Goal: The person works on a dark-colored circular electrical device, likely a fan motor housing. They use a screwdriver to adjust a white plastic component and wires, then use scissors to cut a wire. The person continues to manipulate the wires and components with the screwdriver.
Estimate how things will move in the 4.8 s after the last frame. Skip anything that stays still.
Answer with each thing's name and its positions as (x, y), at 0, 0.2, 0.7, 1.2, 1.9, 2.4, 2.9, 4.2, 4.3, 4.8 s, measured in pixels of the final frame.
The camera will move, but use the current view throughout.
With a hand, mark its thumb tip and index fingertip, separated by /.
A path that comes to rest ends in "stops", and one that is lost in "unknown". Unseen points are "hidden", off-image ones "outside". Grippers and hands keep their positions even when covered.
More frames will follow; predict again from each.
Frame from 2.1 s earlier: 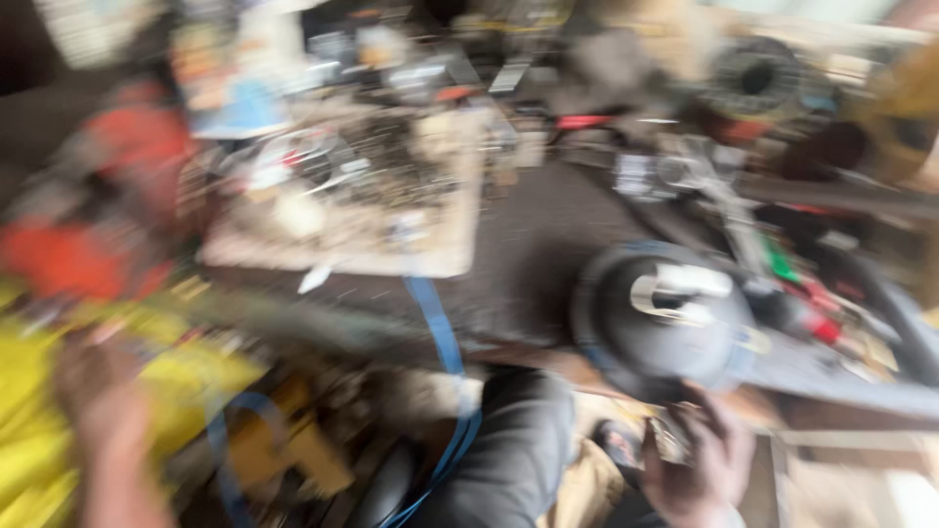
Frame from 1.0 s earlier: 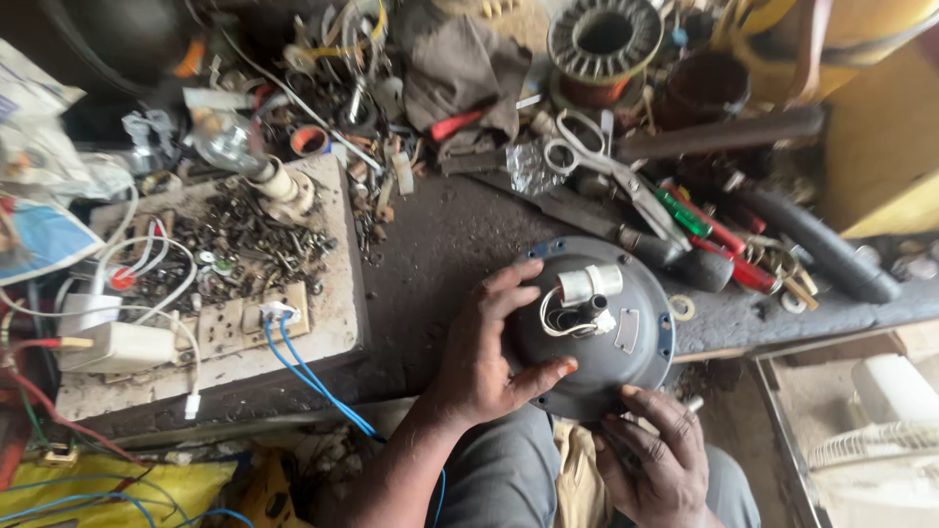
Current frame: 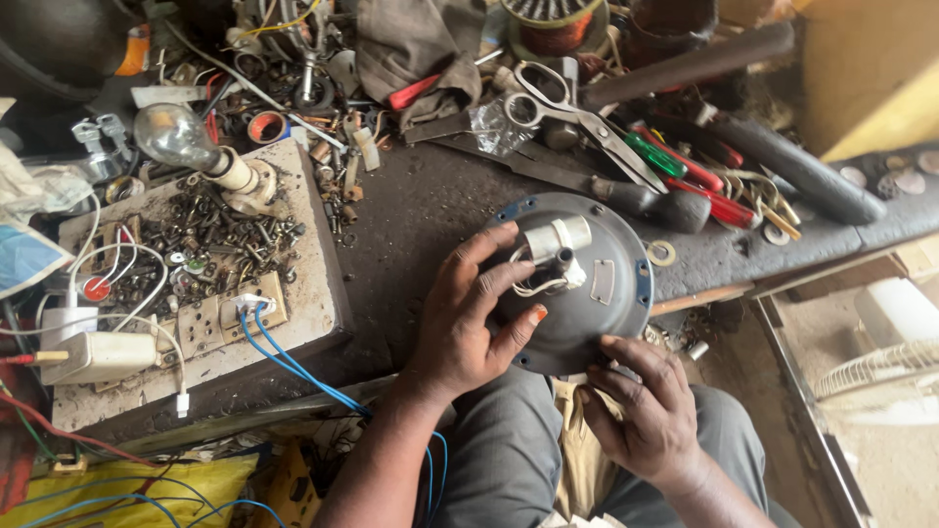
dark round fan motor housing: (565, 283) (569, 290) (577, 297) (572, 292) (578, 284) (596, 304) (594, 298) stops
green-handled screwdriver: (651, 154) (651, 154) (651, 154) (651, 154) (782, 191) (676, 389) (659, 373) (656, 348) stops
left hand: (541, 309)/(525, 259) (545, 309)/(527, 268) (560, 309)/(557, 267) (559, 305)/(541, 260) (568, 299)/(544, 249) (594, 294)/(582, 240) (585, 286)/(577, 236) stops
right hand: (585, 389)/(595, 370) (587, 399)/(597, 374) (594, 407)/(600, 382) (690, 223)/(710, 202) (764, 230)/(771, 207) (655, 403)/(674, 370) (634, 390)/(664, 354) (636, 369)/(658, 329) (637, 367)/(653, 329) (635, 366)/(655, 344)

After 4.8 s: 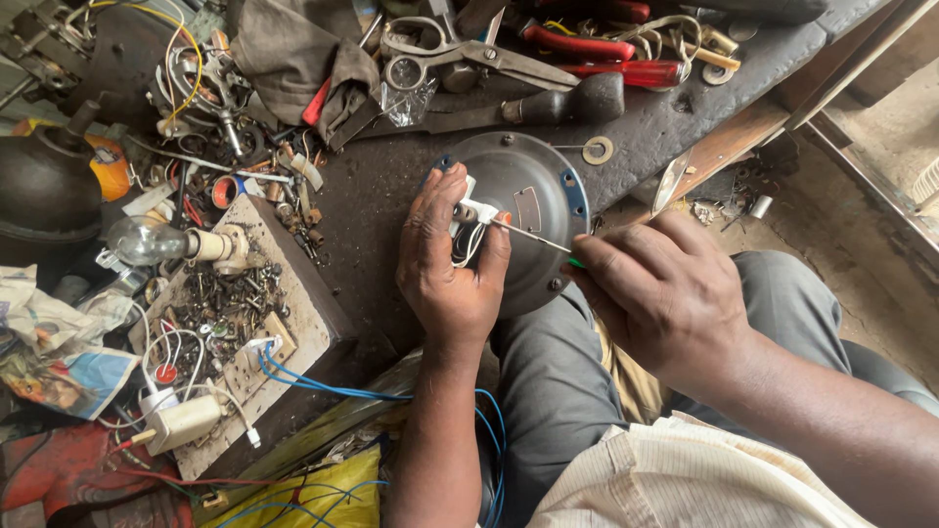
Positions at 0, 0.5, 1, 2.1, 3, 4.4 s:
green-handled screwdriver: (577, 260) (588, 252) (590, 246) stops
left hand: (503, 219)/(461, 183) (502, 217)/(461, 180) (502, 216)/(459, 176) (488, 240)/(473, 229) (486, 228)/(474, 231) (486, 228)/(471, 228)
right hand: (578, 275)/(582, 247) (574, 266)/(588, 218) (575, 264)/(590, 201) (577, 266)/(581, 215) (580, 264)/(593, 232) (573, 262)/(594, 234)

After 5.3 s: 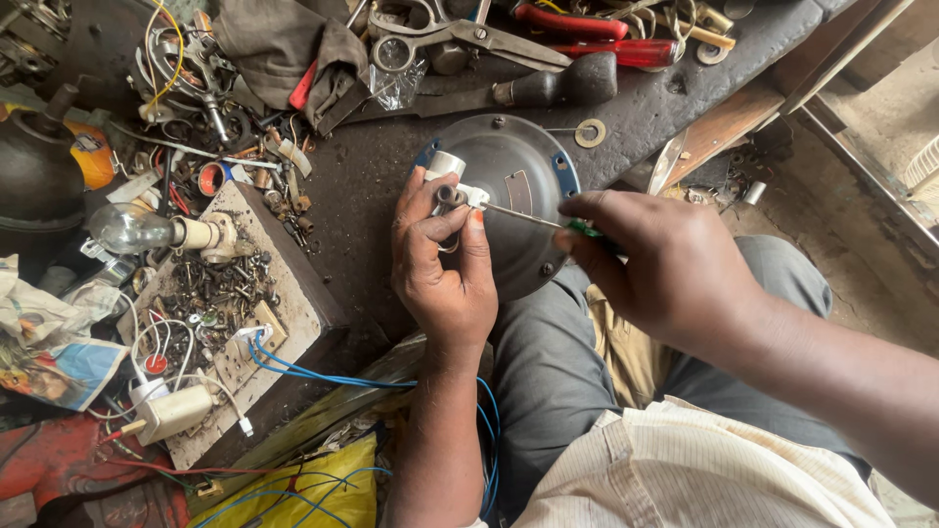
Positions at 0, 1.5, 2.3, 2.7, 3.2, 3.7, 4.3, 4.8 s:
dark round fan motor housing: (496, 205) (488, 206) (478, 221) (475, 221) (473, 219) (473, 218) (469, 202) (473, 196)
green-handled screwdriver: (578, 227) (524, 225) (556, 250) (513, 236) (511, 241) (639, 210) (712, 251) (718, 259)
left hand: (477, 212)/(462, 214) (473, 212)/(458, 215) (465, 217)/(449, 219) (465, 219)/(449, 221) (467, 217)/(450, 219) (463, 221)/(446, 217) (459, 212)/(445, 206) (457, 220)/(422, 198)
right hand: (564, 248)/(570, 214) (565, 253)/(532, 217) (560, 266)/(537, 222) (583, 272)/(527, 227) (556, 254)/(523, 225) (629, 210)/(623, 182) (699, 258)/(696, 235) (697, 266)/(695, 242)

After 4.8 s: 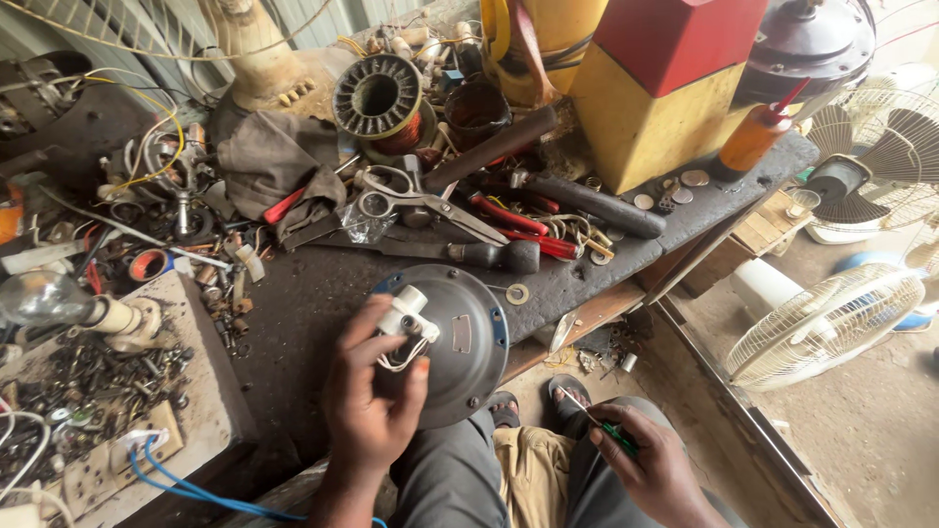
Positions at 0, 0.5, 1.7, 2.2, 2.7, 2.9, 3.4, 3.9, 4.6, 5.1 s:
green-handled screwdriver: (612, 431) (609, 397) (507, 241) (491, 241) (500, 236) stops
grey-brown cloth rag: (274, 164) (274, 164) (274, 164) (274, 164) (244, 169) (282, 186) (309, 247) (298, 271) (284, 276) (343, 299)
spool of copper wire: (384, 106) (384, 106) (384, 106) (384, 106) (384, 106) (384, 106) (384, 106) (384, 106) (349, 138) (259, 243)
crumpled clear plastic wrapper: (365, 221) (365, 221) (357, 250) (312, 213) hidden hidden hidden hidden hidden hidden
left hand: (418, 361)/(393, 337) (446, 427)/(367, 341) (359, 263)/(331, 245) (304, 234)/(302, 239) (324, 210)/(289, 159) (334, 206)/(277, 148) (328, 260)/(322, 269) (332, 305)/(317, 289) (324, 308)/(312, 299) (341, 315)/(323, 293)
right hand: (595, 437)/(593, 415) (597, 404)/(594, 377) (518, 235)/(522, 235) (509, 234)/(515, 218) (531, 272)/(533, 246) (551, 285)/(555, 259) (474, 335)/(464, 302) (443, 271)/(439, 256) (357, 124)/(369, 111) (274, 210)/(274, 192)

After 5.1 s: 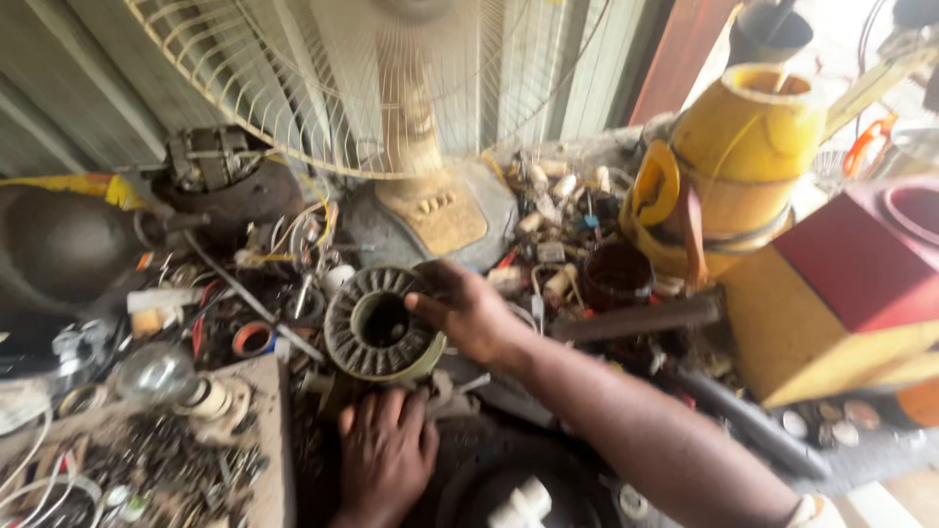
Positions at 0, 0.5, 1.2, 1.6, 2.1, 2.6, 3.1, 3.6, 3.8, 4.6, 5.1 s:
grey-brown cloth rag: (433, 399) (428, 404) (397, 412) (401, 409) (406, 395) (408, 393) (411, 396) (405, 394) (402, 394) (404, 388) (403, 402)
thin piece of wire: hidden hidden hidden hidden hidden hidden hidden hidden hidden (619, 320) outside
small black capacitor with leads: hidden hidden hidden hidden (593, 176) (605, 141) (582, 169) hidden hidden hidden hidden
left hand: (431, 423)/(420, 391) (425, 431)/(418, 391) (438, 453)/(430, 411) (433, 450)/(426, 406) (430, 427)/(421, 385) (429, 425)/(419, 383) (430, 425)/(417, 389) (429, 424)/(416, 389) (427, 424)/(415, 390) (437, 413)/(421, 391) outside
right hand: (411, 301)/(413, 278) (488, 343)/(477, 289) (622, 184)/(625, 183) (622, 176)/(625, 178) (630, 142)/(632, 141) (639, 102)/(637, 100) (585, 220)/(584, 180) (522, 246)/(530, 246) (518, 254)/(524, 251) (650, 227)/(629, 226) outside

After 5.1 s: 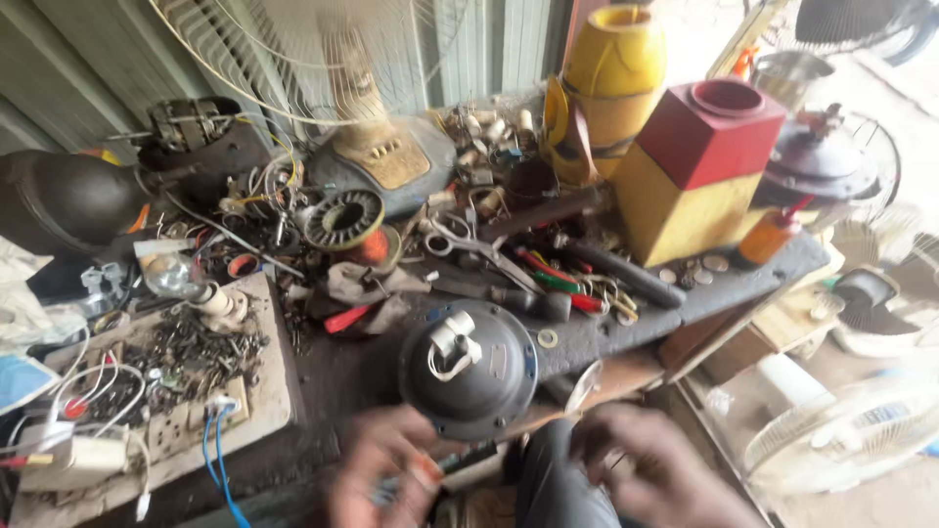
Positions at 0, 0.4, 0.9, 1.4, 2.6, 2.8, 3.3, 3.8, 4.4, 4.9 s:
large metal scissors: (481, 251) (481, 251) (481, 251) (481, 251) (481, 251) (452, 241) (499, 233) (611, 353) outside outside
thin piece of wire: (609, 466) (560, 489) (509, 513) outside (394, 496) (379, 502) (343, 526) outside outside outside
left hand: (434, 461)/(423, 431) outside outside/(535, 524) (403, 508)/(415, 489) (368, 521)/(376, 500) (387, 519)/(393, 499) outside/(391, 510) outside outside outside/(492, 517)
right hand: (607, 470)/(597, 458) outside outside outside (573, 398)/(564, 375) (484, 275)/(478, 245) (472, 217)/(474, 212) unknown

